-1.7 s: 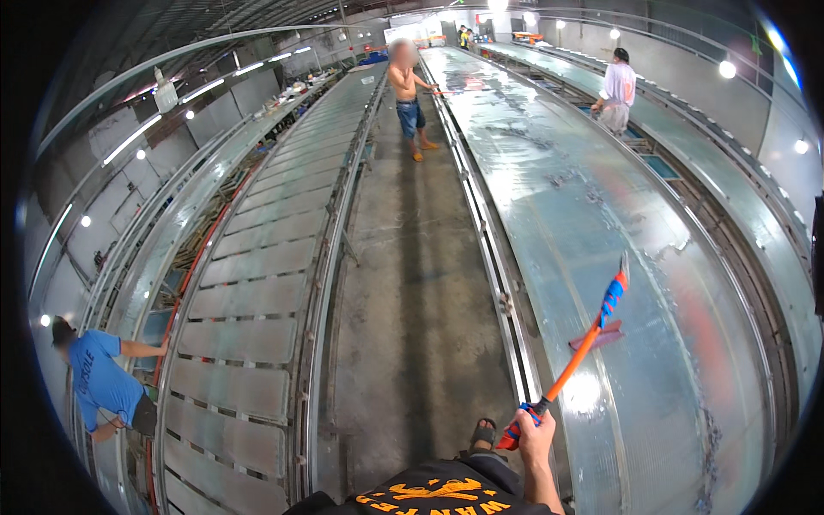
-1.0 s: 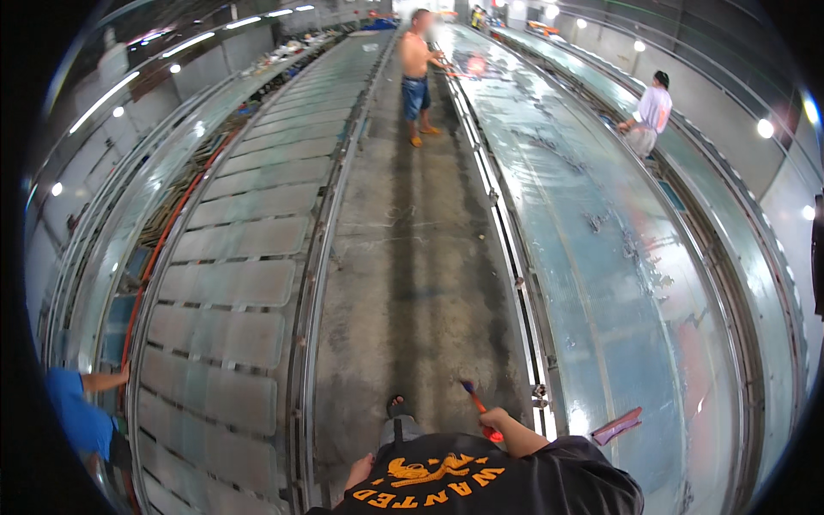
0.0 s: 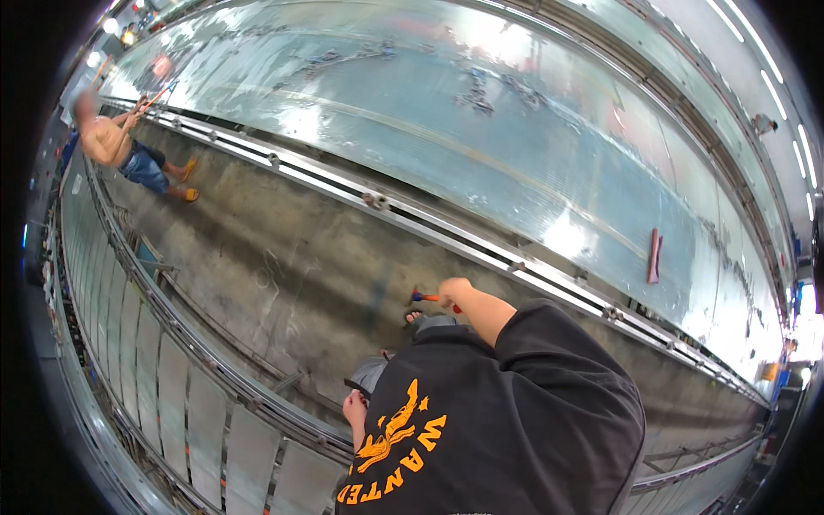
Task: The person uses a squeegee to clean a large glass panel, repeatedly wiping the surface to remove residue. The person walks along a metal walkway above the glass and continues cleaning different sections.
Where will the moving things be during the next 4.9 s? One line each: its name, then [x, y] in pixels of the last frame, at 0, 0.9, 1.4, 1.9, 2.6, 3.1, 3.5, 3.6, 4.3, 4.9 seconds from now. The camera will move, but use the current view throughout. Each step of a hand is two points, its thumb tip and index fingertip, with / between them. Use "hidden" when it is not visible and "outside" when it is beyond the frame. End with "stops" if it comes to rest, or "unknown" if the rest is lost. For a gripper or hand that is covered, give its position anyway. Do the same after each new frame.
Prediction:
orange long-handled scraper with blue tape: [434, 299] [316, 234] [198, 170] [161, 192] [128, 190] [123, 174] [121, 155] [117, 151] [113, 98] [130, 75]
left hand: [361, 390]/[365, 394] [204, 296]/[212, 300] [174, 259]/[184, 267] [111, 215]/[116, 218] [104, 235]/[109, 233] [84, 210]/[87, 209] [98, 175]/[101, 177] [98, 174]/[100, 176] [104, 143]/[105, 145] [106, 155]/[104, 159]
right hand: [450, 313]/[456, 311] [317, 246]/[322, 247] [205, 171]/[211, 167] [166, 190]/[171, 186] [128, 189]/[133, 187] [124, 172]/[129, 169] [121, 155]/[125, 153] [118, 151]/[122, 150] [111, 105]/[116, 100] [127, 80]/[132, 77]

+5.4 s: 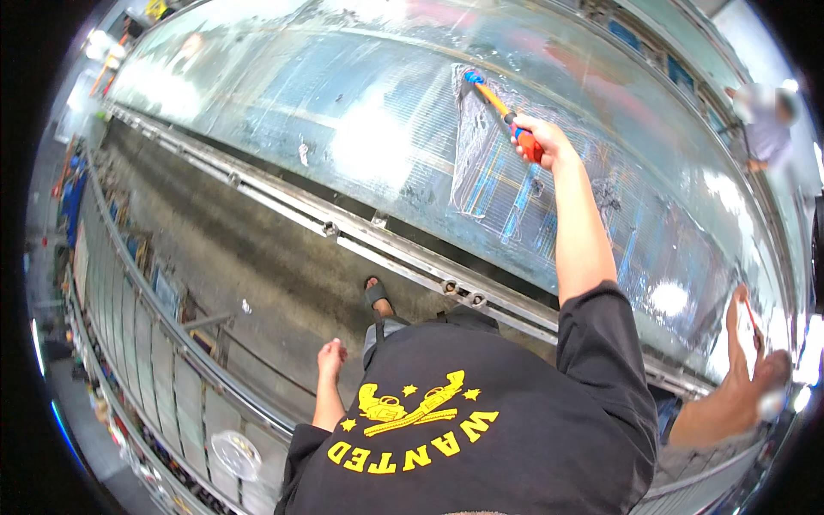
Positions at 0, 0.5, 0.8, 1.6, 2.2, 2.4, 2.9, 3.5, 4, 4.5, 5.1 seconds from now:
orange long-handled scraper with blue tape: [500, 107] [493, 292] [449, 293] [525, 100] [419, 182] [488, 211] [527, 84] [527, 301] [591, 170] [575, 299] [646, 155]
left hand: [338, 336]/[343, 344] [300, 291]/[301, 301] [319, 268]/[320, 278] [313, 318]/[317, 326] [301, 286]/[303, 295] [293, 285]/[293, 294] [317, 338]/[319, 345] [336, 274]/[337, 284] [360, 307]/[358, 314] [361, 306]/[361, 315] [342, 323]/[346, 332]
right hand: [516, 128]/[514, 125] [504, 354]/[519, 331] [440, 359]/[463, 336] [530, 109]/[530, 119] [424, 230]/[440, 217] [477, 246]/[495, 236] [529, 94]/[526, 103] [506, 365]/[527, 345] [587, 198]/[588, 191] [555, 348]/[571, 333] [650, 170]/[645, 172]

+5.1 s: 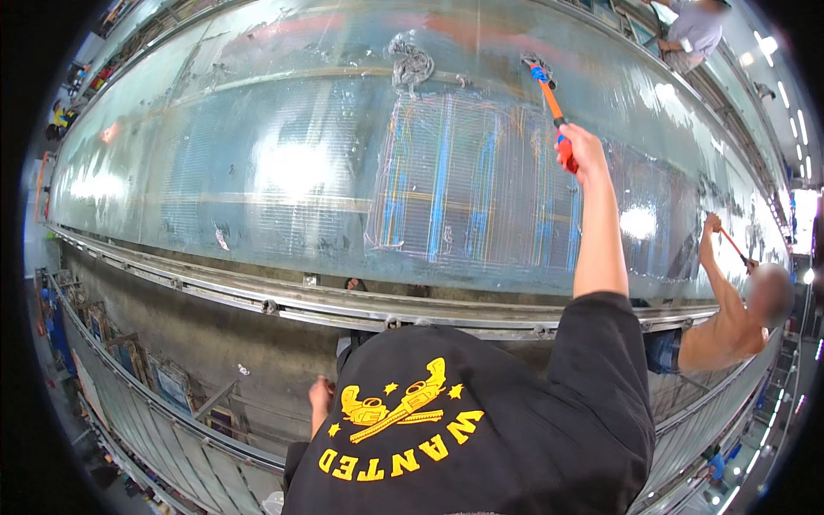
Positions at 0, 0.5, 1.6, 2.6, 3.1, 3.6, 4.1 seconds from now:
orange long-handled scraper with blue tape: [555, 109] [512, 332] [495, 160] [502, 192] [477, 87] [429, 227] [326, 282]
left hand: [320, 372]/[327, 377] [307, 332]/[309, 340] [351, 399]/[354, 405] [336, 388]/[341, 397] [287, 332]/[292, 330] [305, 391]/[316, 401] [84, 302]/[85, 276]
right hand: [564, 126]/[559, 128] [543, 397]/[546, 367] [502, 202]/[512, 185] [504, 234]/[513, 215] [468, 106]/[475, 98] [442, 284]/[423, 270] [350, 368]/[361, 328]

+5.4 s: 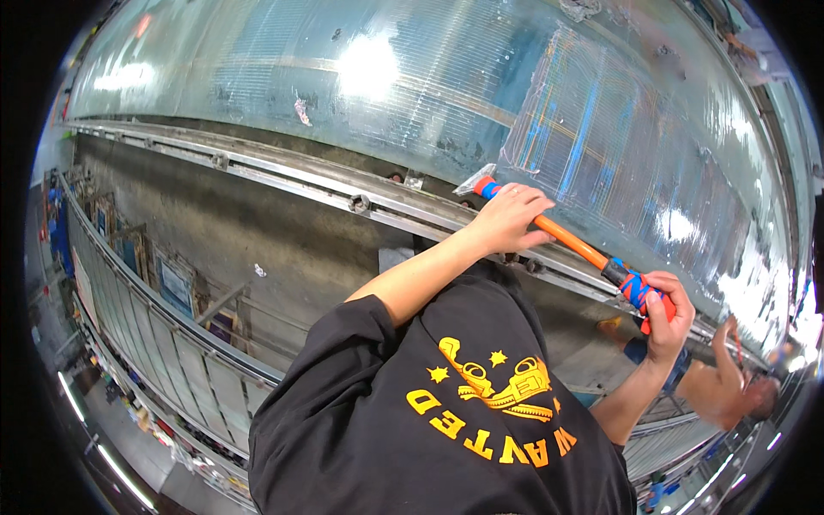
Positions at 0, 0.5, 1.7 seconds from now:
orange long-handled scraper with blue tape: [573, 243] [582, 218] [449, 115]
left hand: [545, 229]/[539, 205] [548, 186]/[534, 197] [437, 114]/[419, 127]
right hand: [647, 294]/[646, 282] [662, 251]/[659, 246] [547, 76]/[537, 74]

